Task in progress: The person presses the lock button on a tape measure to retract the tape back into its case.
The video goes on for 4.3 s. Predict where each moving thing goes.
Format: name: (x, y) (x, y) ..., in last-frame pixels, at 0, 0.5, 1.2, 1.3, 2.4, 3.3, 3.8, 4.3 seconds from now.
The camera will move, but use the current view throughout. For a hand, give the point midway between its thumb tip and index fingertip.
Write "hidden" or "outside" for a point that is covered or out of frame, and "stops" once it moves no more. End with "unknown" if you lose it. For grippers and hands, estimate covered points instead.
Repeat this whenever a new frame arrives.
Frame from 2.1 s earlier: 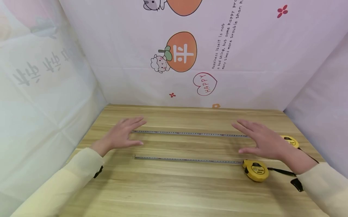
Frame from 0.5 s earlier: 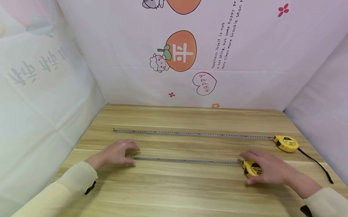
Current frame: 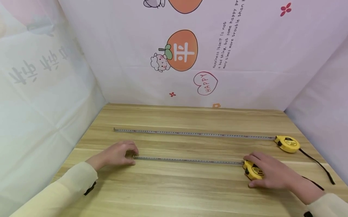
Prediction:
yellow tape measure: (255, 171) (255, 171) (255, 170) (255, 170) (259, 157) (263, 147) (265, 143) (265, 142)
left hand: (141, 160) (141, 159) (140, 159) (140, 159) (142, 156) (142, 141) (142, 135) (141, 130)
right hand: (249, 171) (249, 172) (250, 171) (250, 171) (254, 156) (258, 146) (258, 144) (260, 144)

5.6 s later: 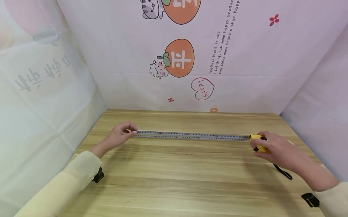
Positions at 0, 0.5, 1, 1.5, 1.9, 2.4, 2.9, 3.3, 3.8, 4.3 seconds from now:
right hand: (257, 152) (260, 144) (262, 143) (262, 142) (261, 141) (259, 141) (259, 141) (257, 141) (255, 142) (254, 141)

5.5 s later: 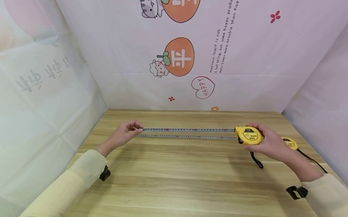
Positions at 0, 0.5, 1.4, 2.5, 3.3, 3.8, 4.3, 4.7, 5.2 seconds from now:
yellow tape measure: (249, 136) (248, 134) (244, 135) (241, 136) (239, 136) (237, 137) (236, 137) stops
left hand: (146, 130) (148, 129) (152, 128) (156, 128) (158, 128) (158, 128) (160, 128) (161, 129) (163, 129)
right hand: (249, 136) (248, 134) (244, 135) (241, 136) (239, 136) (238, 138) (237, 138) stops

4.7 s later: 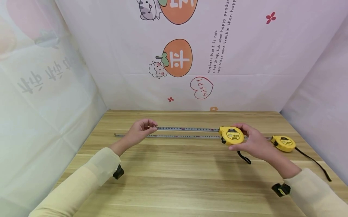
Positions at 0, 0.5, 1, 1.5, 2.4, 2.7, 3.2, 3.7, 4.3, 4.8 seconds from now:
yellow tape measure: (232, 136) (232, 136) (230, 136) (229, 136) (227, 136) (227, 136) (225, 137) (224, 136) (223, 137) (221, 137)
left hand: (160, 128) (162, 129) (162, 129) (163, 129) (164, 130) (165, 130) (166, 130) (167, 130) stops
right hand: (233, 137) (233, 137) (231, 137) (229, 137) (228, 137) (227, 138) (226, 138) (225, 138) (224, 139) (222, 139)

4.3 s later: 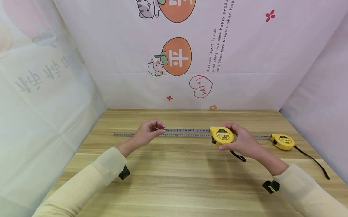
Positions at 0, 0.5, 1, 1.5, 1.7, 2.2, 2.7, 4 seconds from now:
yellow tape measure: (222, 136) (221, 136) (219, 136) (217, 136) (217, 136) (216, 137) (215, 137) (210, 137)
left hand: (168, 130) (169, 131) (170, 131) (171, 131) (171, 131) (172, 131) (173, 132) (176, 132)
right hand: (223, 137) (222, 138) (220, 138) (218, 138) (218, 138) (216, 138) (215, 138) (211, 139)

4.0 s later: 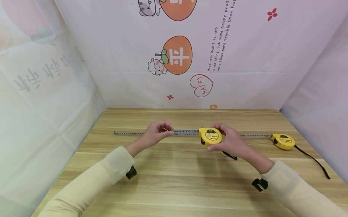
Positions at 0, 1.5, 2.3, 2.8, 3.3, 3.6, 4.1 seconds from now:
yellow tape measure: (211, 136) (207, 137) (205, 137) (204, 138) (203, 138) stops
left hand: (176, 132) (182, 133) (184, 134) (185, 133) (186, 133) stops
right hand: (212, 138) (208, 140) (206, 140) (205, 140) (203, 140) stops

